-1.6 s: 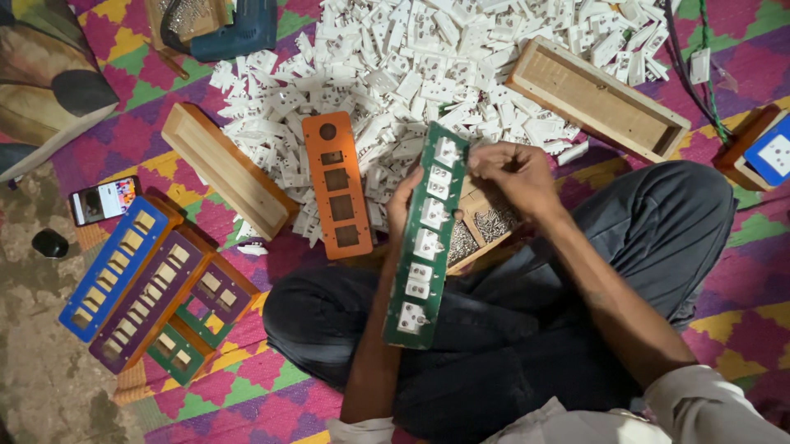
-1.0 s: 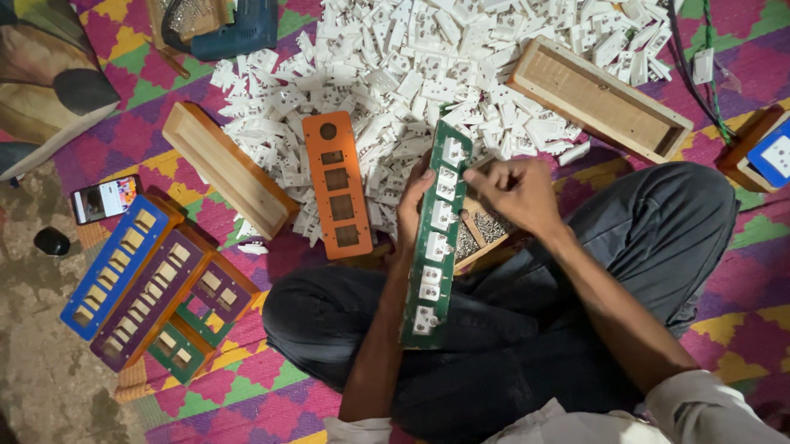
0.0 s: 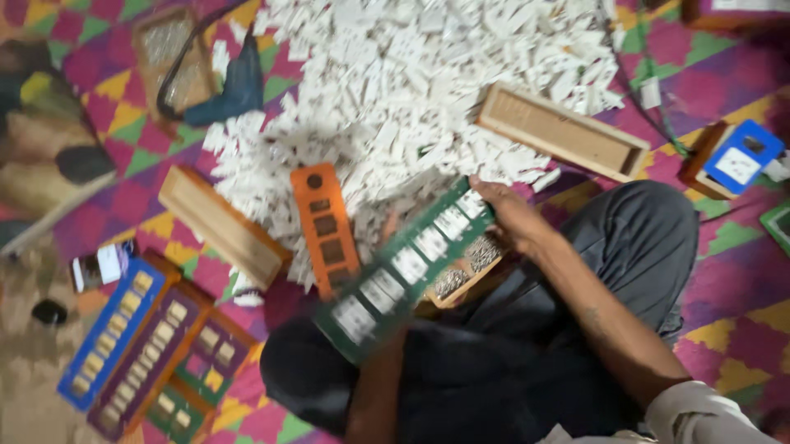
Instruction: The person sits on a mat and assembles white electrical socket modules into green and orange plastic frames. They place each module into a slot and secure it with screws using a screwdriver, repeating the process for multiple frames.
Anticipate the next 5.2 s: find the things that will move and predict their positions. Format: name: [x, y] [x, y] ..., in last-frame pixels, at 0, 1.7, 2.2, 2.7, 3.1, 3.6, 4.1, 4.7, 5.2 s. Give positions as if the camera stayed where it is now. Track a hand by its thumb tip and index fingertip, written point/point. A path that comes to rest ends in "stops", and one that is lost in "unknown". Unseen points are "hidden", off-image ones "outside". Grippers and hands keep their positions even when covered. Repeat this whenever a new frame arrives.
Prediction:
green panel with white socket modules: [409, 268] [387, 174] [390, 157] [392, 144] [401, 142] [373, 142] [366, 176] [371, 178] [378, 156]
left hand: [419, 235]/[420, 211] [437, 224]/[390, 202] unknown
right hand: [472, 178]/[462, 203] [448, 241]/[436, 232] [460, 219]/[449, 212] [471, 222]/[463, 210] [456, 222]/[446, 207] [445, 220]/[445, 237] [445, 289]/[437, 280] [438, 233]/[431, 223] [438, 232]/[430, 225]

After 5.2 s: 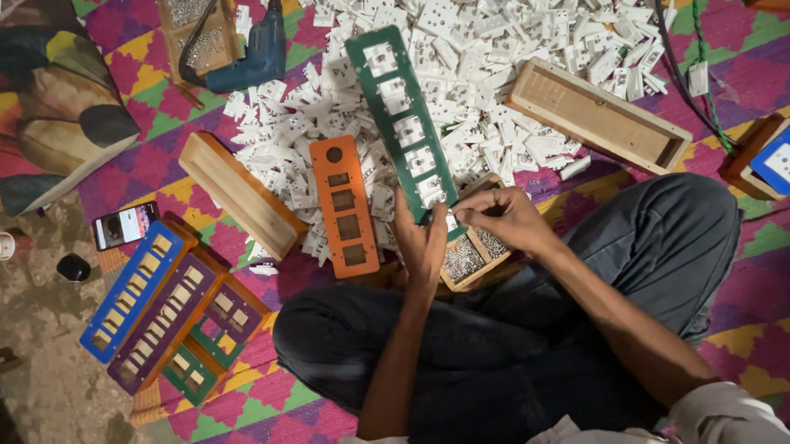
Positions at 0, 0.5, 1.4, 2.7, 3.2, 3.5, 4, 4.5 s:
green panel with white socket modules: [407, 136] [391, 159] [366, 132] [429, 146] [389, 158] [395, 162] [425, 149] [431, 150]
left hand: [438, 202]/[418, 177] [420, 202]/[393, 177] [422, 190]/[375, 170] [459, 218]/[442, 183] [426, 208]/[388, 178] [425, 209]/[387, 184] [440, 208]/[422, 182] [445, 210]/[430, 180]
right hand: [464, 218]/[455, 210] [450, 238]/[451, 216] [489, 232]/[494, 225] [479, 201]/[466, 194] [461, 269]/[456, 265] [469, 233]/[467, 232] [462, 213]/[456, 207] [465, 208]/[456, 202]

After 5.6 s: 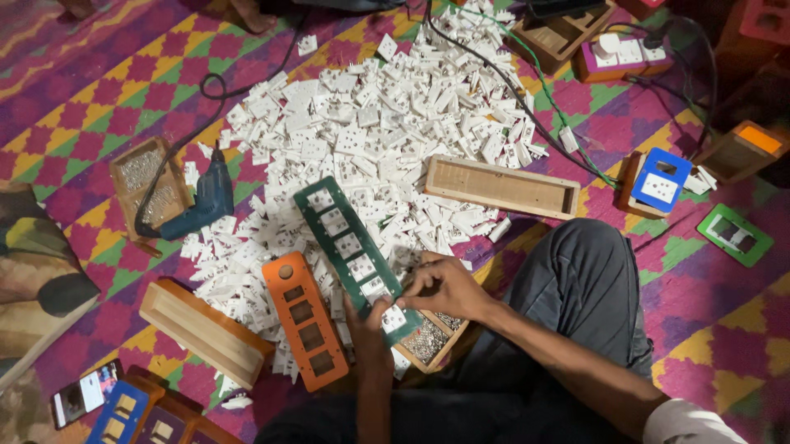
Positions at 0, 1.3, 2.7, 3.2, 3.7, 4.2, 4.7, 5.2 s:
green panel with white socket modules: [358, 260] [373, 261] [354, 263] [380, 262] [381, 261] [378, 259] [373, 256] [350, 244]
left hand: [387, 298]/[358, 274] [415, 308]/[393, 280] [392, 298]/[360, 275] [410, 303]/[387, 277] [410, 302]/[387, 271] [408, 299]/[381, 267] [404, 298]/[382, 269] [395, 290]/[364, 262]
right hand: [405, 305]/[409, 295] [419, 288]/[413, 283] [426, 319]/[418, 318] [411, 292]/[405, 287] [412, 284]/[408, 277] [409, 284]/[404, 275] [413, 296]/[407, 278] [441, 293]/[437, 286]

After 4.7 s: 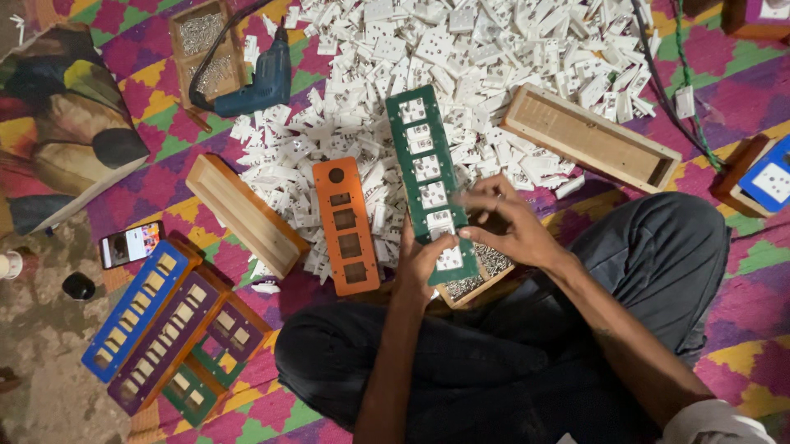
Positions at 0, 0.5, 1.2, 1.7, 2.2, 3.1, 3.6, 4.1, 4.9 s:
green panel with white socket modules: [432, 186] [416, 167] [431, 194] [445, 204] [442, 200] [449, 199] [420, 193] [397, 193] [429, 199]
left hand: [455, 239]/[437, 202] [453, 229]/[426, 190] [459, 223]/[436, 197] [466, 230]/[447, 198] [466, 232]/[446, 199] [471, 231]/[451, 206] [443, 220]/[419, 191] [423, 213]/[400, 191] [450, 228]/[437, 201]
right hand: [465, 239]/[465, 218] [489, 243]/[486, 234] [490, 248]/[488, 241] [493, 198]/[489, 192] [476, 216]/[468, 210] [481, 198]/[485, 228] [472, 244]/[465, 246] [464, 284]/[457, 280] [464, 214]/[460, 208]

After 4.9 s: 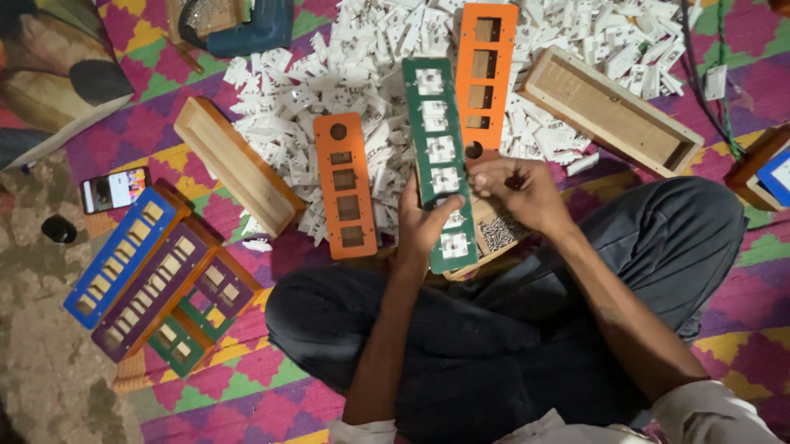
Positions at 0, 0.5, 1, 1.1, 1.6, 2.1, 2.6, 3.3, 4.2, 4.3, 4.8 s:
green panel with white socket modules: [442, 165] [450, 167] [446, 168] [444, 165] [425, 174] [469, 185] [417, 170] [435, 186] [407, 186] [411, 186] [440, 187]
left hand: [462, 198]/[450, 168] [466, 203]/[454, 171] [464, 200]/[453, 170] [463, 202]/[448, 167] [452, 189]/[430, 160] [484, 211]/[468, 166] [442, 185]/[419, 160] [455, 194]/[436, 165] [428, 185]/[390, 162] [429, 184]/[390, 160] [457, 199]/[437, 168]
right hand: [477, 184]/[472, 177] [477, 189]/[482, 187] [469, 201]/[472, 181] [473, 203]/[476, 185] [497, 222]/[501, 215] [492, 182]/[479, 175] [483, 236]/[479, 228] [485, 197]/[483, 191] [465, 261]/[463, 256] [464, 266]/[460, 260] [478, 184]/[474, 179]

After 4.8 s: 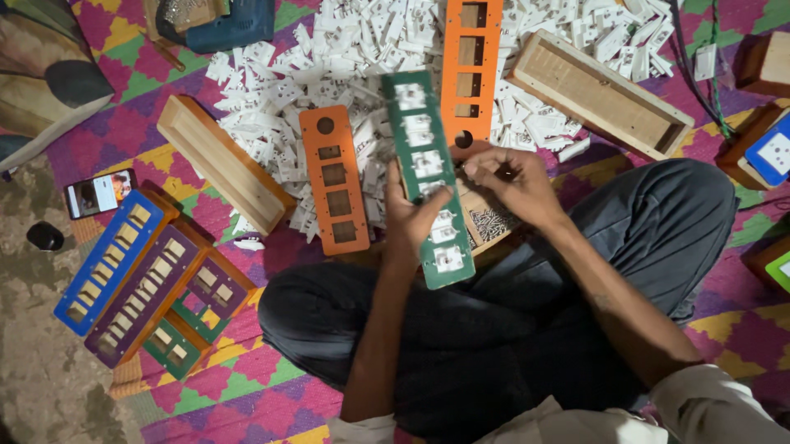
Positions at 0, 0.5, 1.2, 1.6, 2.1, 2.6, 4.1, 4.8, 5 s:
green panel with white socket modules: [430, 179] [448, 177] [437, 181] [427, 186] [453, 195] [460, 190] [448, 196] stops
left hand: [448, 190]/[427, 159] [465, 198]/[447, 165] [459, 195]/[446, 161] [440, 181]/[430, 164] [471, 203]/[455, 167] [476, 203]/[461, 160] [460, 200]/[446, 160] [453, 198]/[452, 169] [455, 198]/[453, 165]
right hand: [470, 174]/[465, 169] [466, 173]/[466, 171] [461, 190]/[463, 165] [494, 220]/[492, 214] [488, 163]/[477, 156] [495, 144]/[492, 165] [475, 160]/[470, 154] [463, 172]/[473, 155] [464, 175]/[470, 155]

